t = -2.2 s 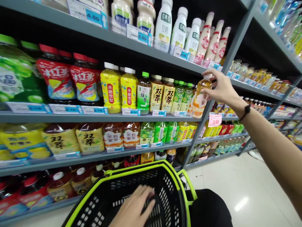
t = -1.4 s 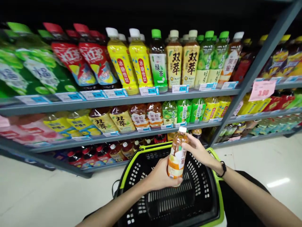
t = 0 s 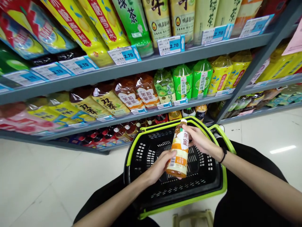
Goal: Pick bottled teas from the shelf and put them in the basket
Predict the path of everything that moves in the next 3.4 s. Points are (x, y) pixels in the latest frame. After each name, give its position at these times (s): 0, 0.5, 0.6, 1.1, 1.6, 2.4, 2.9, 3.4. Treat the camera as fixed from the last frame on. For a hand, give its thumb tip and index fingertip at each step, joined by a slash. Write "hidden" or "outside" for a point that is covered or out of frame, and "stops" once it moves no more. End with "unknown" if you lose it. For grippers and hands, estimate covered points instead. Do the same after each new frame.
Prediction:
jasmine honey tea bottle with white cap: (179, 151) (180, 150) (180, 149) (189, 146) (189, 144) (178, 131) (178, 136) (175, 142)
left hand: (177, 150)/(182, 157) (173, 147)/(183, 165) (176, 150)/(183, 161) (191, 169)/(188, 163) (182, 160)/(173, 151) (167, 138)/(178, 145) (169, 141)/(180, 149) (164, 139)/(179, 151)
right hand: (181, 125)/(179, 131) (183, 128)/(180, 133) (185, 128)/(180, 131) (200, 116)/(183, 123) (198, 117)/(176, 124) (188, 122)/(182, 122) (187, 123)/(182, 128) (183, 129)/(180, 136)

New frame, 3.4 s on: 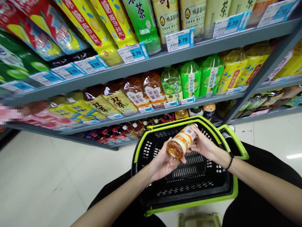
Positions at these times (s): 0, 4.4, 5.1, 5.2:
jasmine honey tea bottle with white cap: (182, 142) (189, 141) stops
jasmine honey tea bottle with white cap: (262, 9) hidden (160, 143) (162, 146)
left hand: (171, 138)/(186, 151) (153, 122)/(161, 130) (142, 144)/(144, 122) (144, 147)/(143, 121)

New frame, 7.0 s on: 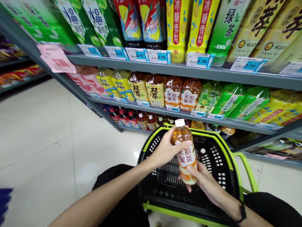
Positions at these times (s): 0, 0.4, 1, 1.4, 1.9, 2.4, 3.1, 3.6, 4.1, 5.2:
jasmine honey tea bottle with white cap: (201, 154) (201, 154) (201, 154) (201, 154) (201, 154) (201, 154) (201, 154) (209, 155) (209, 155) (201, 154)
jasmine honey tea bottle with white cap: (185, 153) (186, 145) (190, 144) (182, 143) (180, 145) (188, 143) (190, 149) (194, 153) (192, 152) (191, 150)
left hand: (193, 142)/(188, 128) (170, 120)/(179, 120) (173, 122)/(177, 122) (162, 113)/(171, 118) (157, 113)/(172, 119) (170, 119)/(178, 117) (193, 152)/(192, 141) (197, 155)/(194, 148) (195, 152)/(192, 147) (156, 132)/(155, 133)
right hand: (185, 165)/(181, 163) (198, 155)/(185, 156) (207, 147)/(188, 169) (199, 158)/(196, 141) (197, 169)/(200, 158) (209, 149)/(189, 161) (218, 140)/(214, 141) (219, 150)/(219, 147) (214, 152)/(215, 149) (252, 107)/(251, 102)

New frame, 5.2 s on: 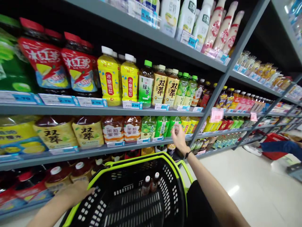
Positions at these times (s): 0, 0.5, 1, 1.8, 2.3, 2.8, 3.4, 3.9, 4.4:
green plum tea bottle with green cap: (190, 93) (191, 93) (208, 83) (127, 192) (146, 188) (149, 214) (133, 179) (139, 183) (136, 188)
right hand: (173, 129)/(173, 125) (186, 97)/(191, 92) (193, 91)/(208, 85) (137, 185)/(122, 188) (142, 182)/(129, 216) outside (145, 175)/(134, 184) (146, 180)/(137, 193) (141, 191)/(133, 203)

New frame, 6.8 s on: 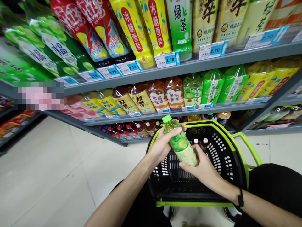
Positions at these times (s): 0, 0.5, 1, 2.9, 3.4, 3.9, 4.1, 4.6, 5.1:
green plum tea bottle with green cap: (181, 144) (184, 139) (186, 142) (187, 144) (188, 143) (187, 145) (187, 145) (187, 145) hidden
green plum tea bottle with green cap: (256, 18) (256, 18) (256, 18) (256, 18) (256, 18) (256, 18) (256, 18) (256, 18) outside
left hand: (182, 129)/(179, 121) (179, 127)/(177, 114) (180, 125)/(176, 124) (192, 142)/(187, 140) (192, 142)/(188, 141) (186, 142)/(186, 133) (181, 159)/(181, 156) (182, 156)/(183, 153) (190, 159)/(190, 158)
right hand: (180, 162)/(187, 152) (192, 150)/(182, 152) (197, 140)/(177, 160) (207, 156)/(208, 150) (202, 153)/(206, 150) (201, 147)/(207, 145) (208, 129)/(206, 125) outside outside

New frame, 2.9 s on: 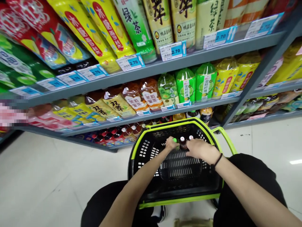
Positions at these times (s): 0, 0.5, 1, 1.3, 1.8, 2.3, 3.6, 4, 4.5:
green plum tea bottle with green cap: (209, 19) (209, 19) (209, 19) (209, 19) (209, 19) outside (167, 152) (166, 148) (172, 156)
left hand: (179, 141)/(175, 140) (179, 141)/(176, 140) (171, 142)/(171, 133) (162, 160)/(164, 157) (161, 157)/(164, 154) (167, 160)/(168, 159) (164, 157)/(155, 135) (168, 151)/(159, 130) (168, 158)/(167, 135)
right hand: (187, 154)/(189, 148) (182, 152)/(187, 148) (181, 146)/(188, 143) (183, 128)/(184, 124) outside outside (171, 146)/(158, 161) (172, 143)/(160, 163) (173, 151)/(163, 174)

